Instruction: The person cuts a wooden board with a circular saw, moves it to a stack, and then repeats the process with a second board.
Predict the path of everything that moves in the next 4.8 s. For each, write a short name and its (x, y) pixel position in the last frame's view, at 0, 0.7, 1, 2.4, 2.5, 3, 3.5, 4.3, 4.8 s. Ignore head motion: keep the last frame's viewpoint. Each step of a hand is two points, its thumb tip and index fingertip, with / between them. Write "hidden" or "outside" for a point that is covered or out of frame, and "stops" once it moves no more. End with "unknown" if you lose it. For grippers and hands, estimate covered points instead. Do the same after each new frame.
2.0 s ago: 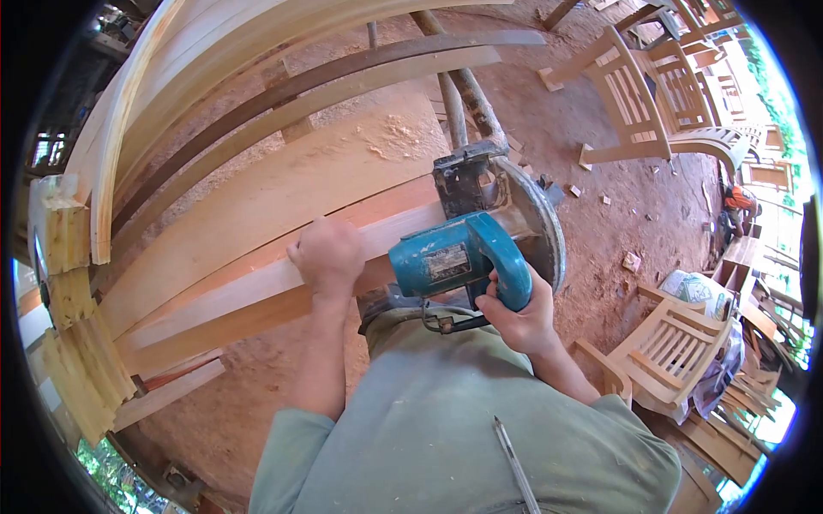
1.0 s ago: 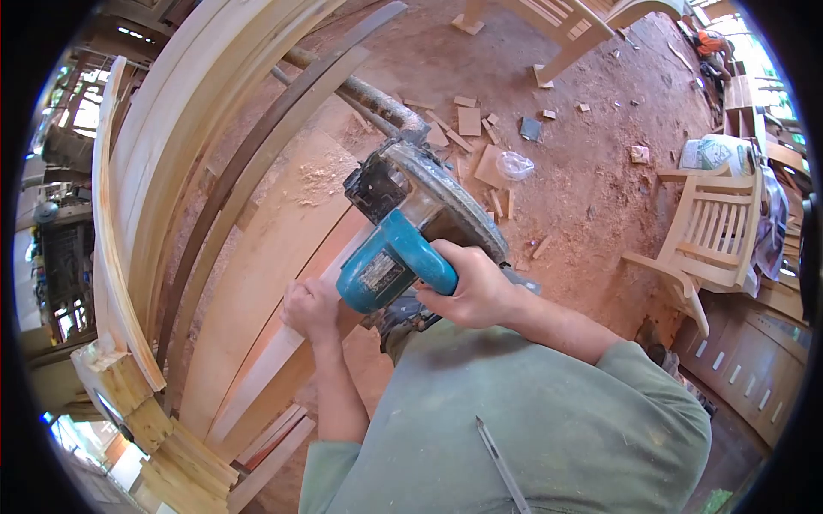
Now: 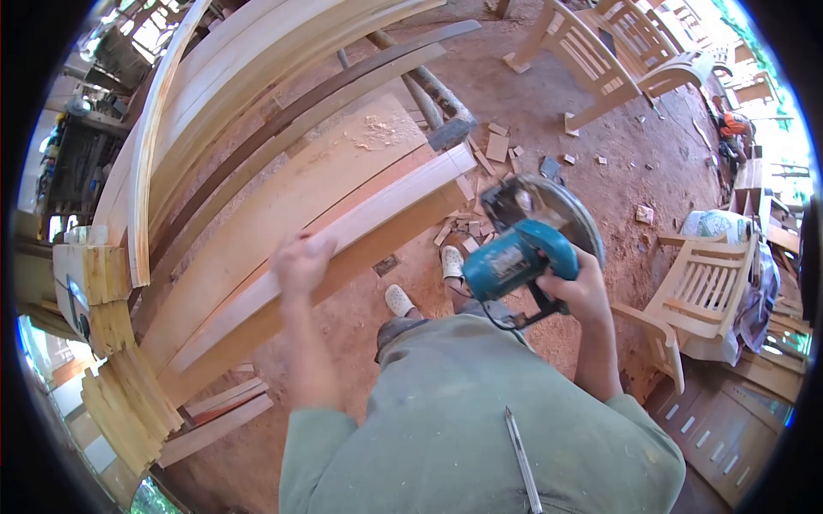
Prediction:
teal circular saw: (530, 244) (594, 340) (584, 335) (524, 250) (509, 241) (475, 229) (471, 227) (470, 223) (468, 218)
pale wooden board: (321, 249) (353, 221) (225, 350) (312, 259) (314, 261) (307, 268) stops
left hand: (328, 247)/(311, 252) (333, 316)/(325, 320) (212, 373)/(212, 339) (336, 260)/(318, 248) (344, 260)/(326, 248) (318, 226)/(316, 238) (318, 229)/(317, 240) (324, 225)/(322, 236) (333, 221)/(332, 234)
right hand: (539, 283)/(540, 259) (614, 331)/(608, 339) (610, 332)/(604, 330) (538, 287)/(535, 261) (520, 281)/(519, 257) (485, 269)/(489, 249) (485, 264)/(490, 253) (484, 260)/(489, 250) (479, 264)/(488, 250)

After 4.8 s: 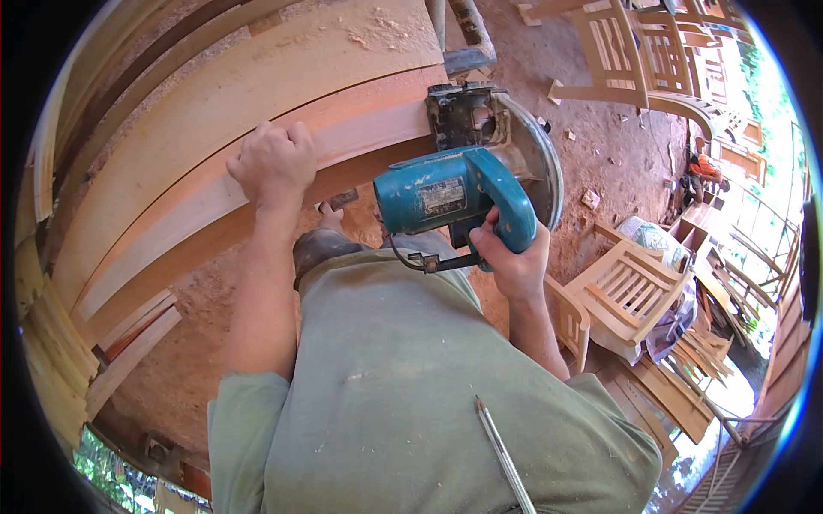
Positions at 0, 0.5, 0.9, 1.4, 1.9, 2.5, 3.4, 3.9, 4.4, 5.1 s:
teal circular saw: (476, 175) (473, 173) (471, 172) (470, 170) (470, 167) (471, 170) (469, 160) stops
pale wooden board: (238, 184) (242, 185) (243, 187) (240, 189) (239, 188) (244, 182) (245, 180) (245, 184) (252, 181) (259, 181)
left hand: (288, 128)/(280, 144) (287, 129)/(279, 143) (288, 126)/(278, 141) (287, 129)/(279, 143) (287, 129)/(280, 145) (285, 124)/(276, 139) (285, 126)/(279, 140) (284, 129)/(279, 142) (321, 115)/(309, 129) (322, 118)/(312, 132)

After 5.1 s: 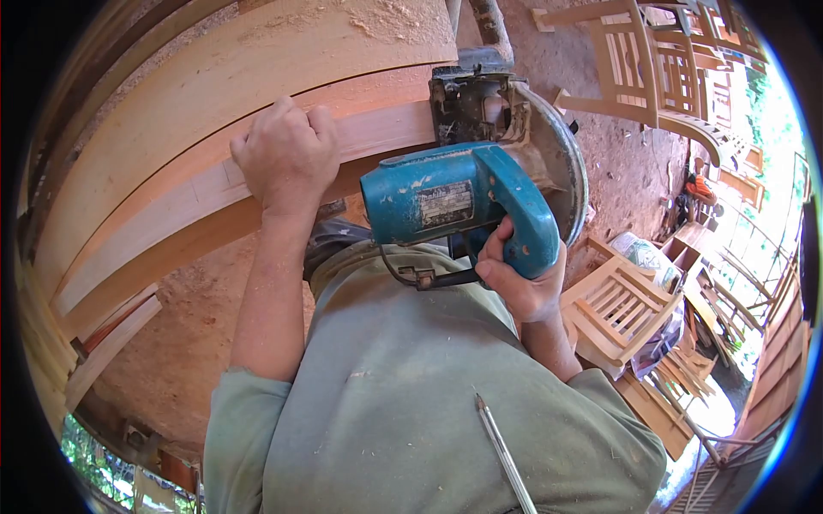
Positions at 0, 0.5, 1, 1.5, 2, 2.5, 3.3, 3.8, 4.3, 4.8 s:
teal circular saw: (480, 173) (481, 173) (481, 175) (484, 170) (484, 176) (488, 175) (492, 166) (504, 171) (510, 152) (574, 240)
pale wooden board: (231, 182) (230, 185) (229, 191) (229, 189) (230, 196) (230, 195) (230, 192) (234, 199) (229, 194) (241, 172)
right hand: (480, 265)/(500, 232) (480, 266)/(500, 232) (481, 268)/(501, 234) (482, 267)/(502, 232) (484, 265)/(502, 231) (484, 263)/(503, 228) (485, 255)/(504, 219) (483, 250)/(501, 214) (481, 226)/(498, 194) (546, 275)/(556, 248)

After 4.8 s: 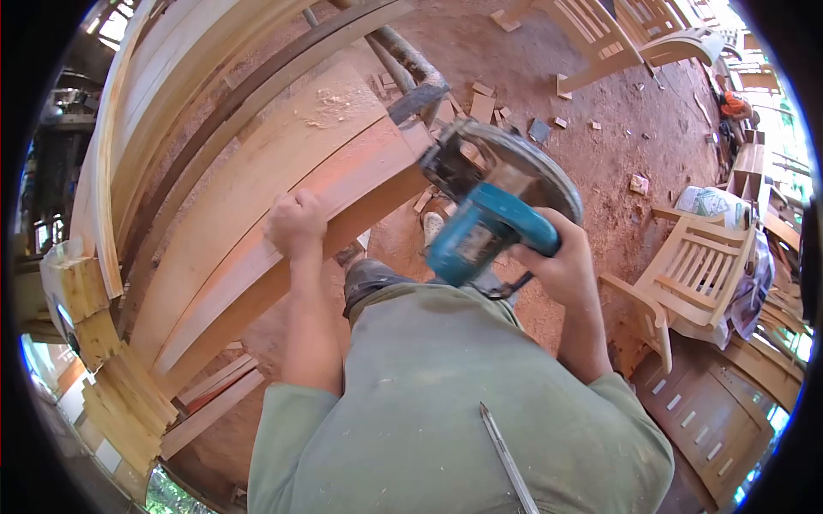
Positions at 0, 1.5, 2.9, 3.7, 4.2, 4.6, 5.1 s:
teal circular saw: (499, 206) (393, 145) (272, 176) stops
pale wooden board: (276, 244) (291, 453) (281, 473) (198, 448) (197, 447) (194, 461) (192, 456)
left hand: (297, 195)/(298, 207) (275, 459)/(282, 459) (274, 476)/(275, 482) (198, 449)/(193, 449) (197, 450)/(188, 448) (186, 463)/(183, 463) (187, 457)/(183, 457)
right hand: (517, 250)/(519, 222) (472, 111)/(466, 123) (276, 316)/(281, 312) (308, 380)/(316, 381) (320, 425)/(325, 419) (307, 415)/(312, 410) (305, 419)/(310, 412)

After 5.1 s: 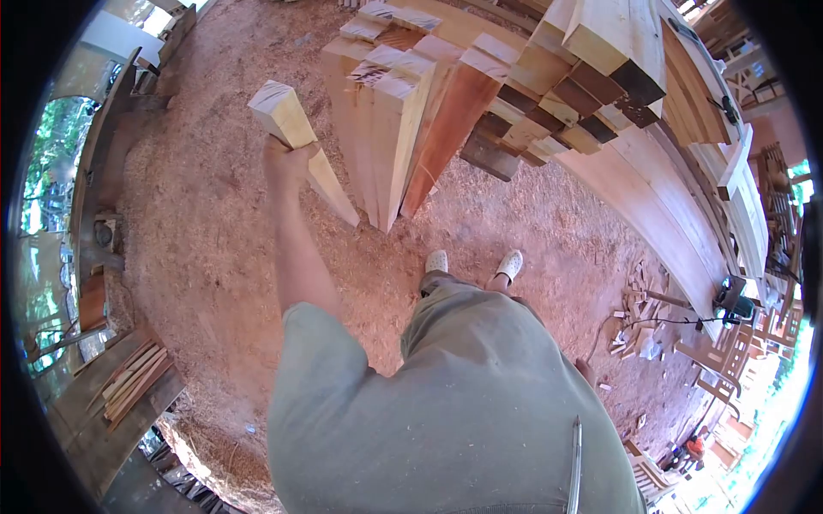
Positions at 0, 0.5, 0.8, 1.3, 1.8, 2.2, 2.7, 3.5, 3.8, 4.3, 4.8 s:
teal circular saw: (734, 302) (734, 302) (734, 302) (734, 302) (734, 302) (734, 302) (734, 302) (734, 302) (734, 305) (739, 306) (744, 368)
pale wooden board: (306, 152) (315, 135) (324, 131) (352, 140) (345, 168) stops
pale wooden board: (736, 162) (736, 162) (736, 162) (736, 162) (736, 162) (736, 162) (736, 162) (746, 202) (721, 222) (723, 210) (719, 237)
left hand: (316, 142)/(303, 130) (323, 126)/(314, 113) (334, 119)/(323, 104) (348, 124)/(341, 111) (392, 212)/(382, 206) (553, 256)/(545, 251) (709, 209)/(709, 213) (718, 233)/(713, 218) (662, 295)/(660, 276) (679, 260)/(674, 247) (707, 249)/(703, 233)
right hand: (583, 356)/(580, 354) (578, 367)/(577, 363) (579, 364)/(576, 363) (572, 353)/(570, 351) (568, 373)/(564, 373) (584, 372)/(580, 370) (594, 397)/(591, 398) (715, 336)/(711, 332) (723, 316)/(720, 307) (729, 318)/(731, 310) (725, 381)/(727, 377)

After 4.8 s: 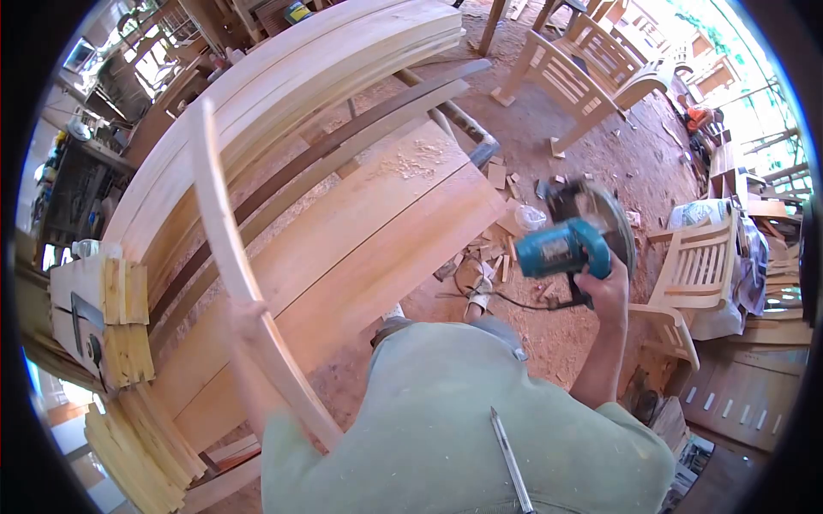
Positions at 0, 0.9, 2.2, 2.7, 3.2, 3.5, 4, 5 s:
teal circular saw: (576, 244) (622, 254) (539, 212) (538, 212) (538, 211) (536, 210) stops
pale wooden board: (240, 289) (380, 259) (396, 265) stops
left hand: (268, 304)/(255, 290) (368, 288)/(355, 267) (395, 238)/(388, 253) stops
right hand: (583, 274)/(584, 250) (613, 274)/(612, 260) (556, 250)/(556, 237) stops

